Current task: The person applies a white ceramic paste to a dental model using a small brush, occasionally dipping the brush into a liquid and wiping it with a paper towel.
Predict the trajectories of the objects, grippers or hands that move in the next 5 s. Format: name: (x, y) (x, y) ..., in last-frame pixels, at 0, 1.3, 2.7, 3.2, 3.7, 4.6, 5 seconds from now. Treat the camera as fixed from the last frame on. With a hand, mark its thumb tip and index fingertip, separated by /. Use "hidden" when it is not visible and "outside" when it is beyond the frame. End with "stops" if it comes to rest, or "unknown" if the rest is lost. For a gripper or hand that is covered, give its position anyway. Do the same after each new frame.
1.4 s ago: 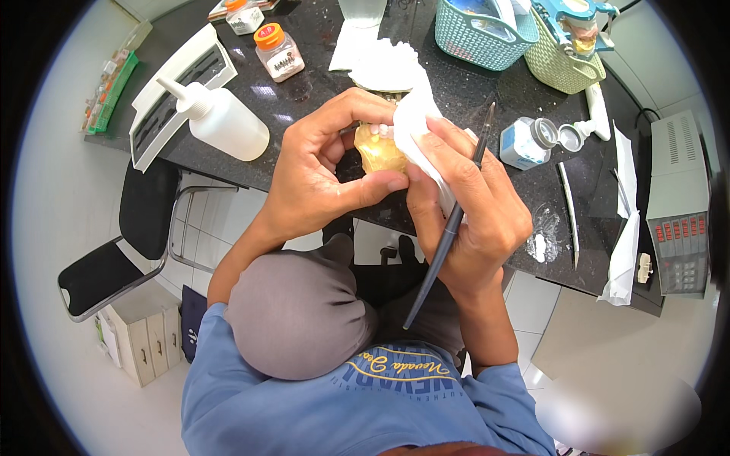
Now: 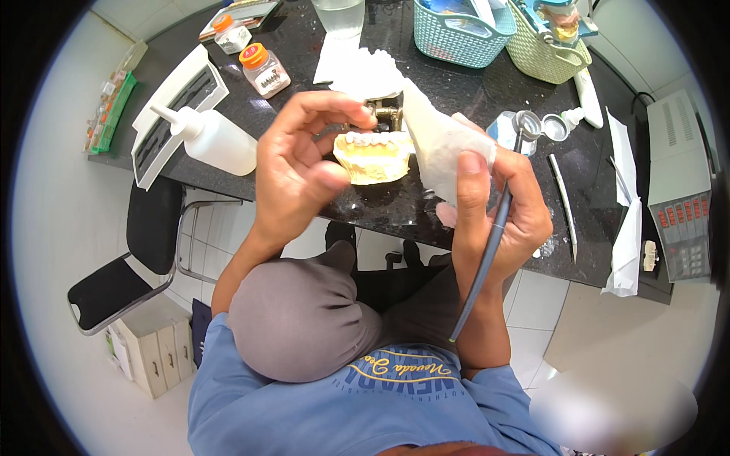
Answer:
yellow dental model on brass articulator: (373, 156) (373, 156) (373, 156) (373, 156) (376, 155) (352, 156) (356, 158)
small brush with dark blue handle: (492, 237) (557, 262) (363, 20) (620, 256) (529, 270) (530, 268) (533, 276)
folded white paper towel: (443, 146) (574, 177) stops
left hand: (352, 175)/(354, 108) (304, 297)/(291, 261) (285, 270)/(287, 270) (277, 246)/(279, 209) (399, 202)/(306, 62) (365, 180)/(342, 130) (373, 182)/(346, 106)
right hand: (462, 157)/(470, 148) (520, 233)/(525, 218) (341, 43)/(347, 35) (592, 227)/(575, 189) (492, 242)/(500, 240) (492, 242)/(501, 237) (505, 245)/(518, 234)

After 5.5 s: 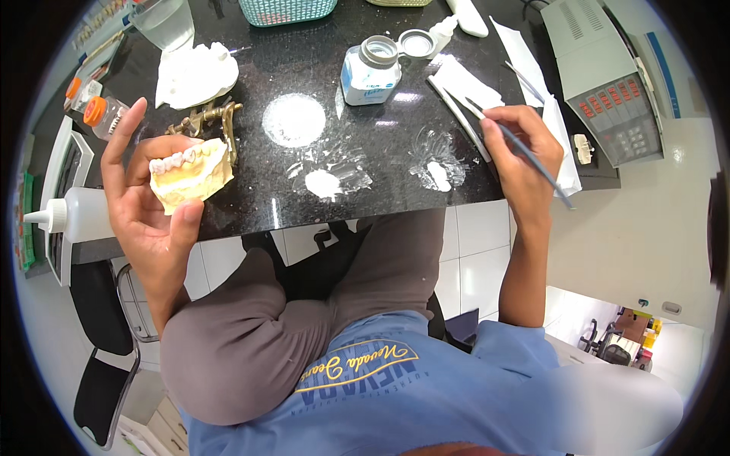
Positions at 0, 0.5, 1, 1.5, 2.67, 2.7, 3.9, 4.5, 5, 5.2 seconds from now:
yellow dental model on brass articulator: (190, 174) (193, 170) (195, 169) (195, 169) (188, 185) (188, 185) (177, 187) (174, 189) (170, 191) (168, 192)
small brush with dark blue handle: (521, 148) (555, 171) (437, 226) (433, 225) (258, 154) (259, 154) (261, 150) (260, 150) (274, 143) (357, 106)
left hand: (202, 191)/(143, 103) (205, 195)/(148, 102) (207, 202)/(144, 109) (213, 205)/(145, 107) (173, 217)/(154, 106) stops
right hand: (490, 122)/(491, 114) (535, 140)/(529, 130) (384, 211)/(393, 202) (381, 212)/(393, 202) (221, 157)/(230, 143) (221, 157)/(229, 143) (220, 157)/(228, 144) (218, 158)/(227, 144) (235, 144)/(240, 131) (345, 87)/(337, 65)

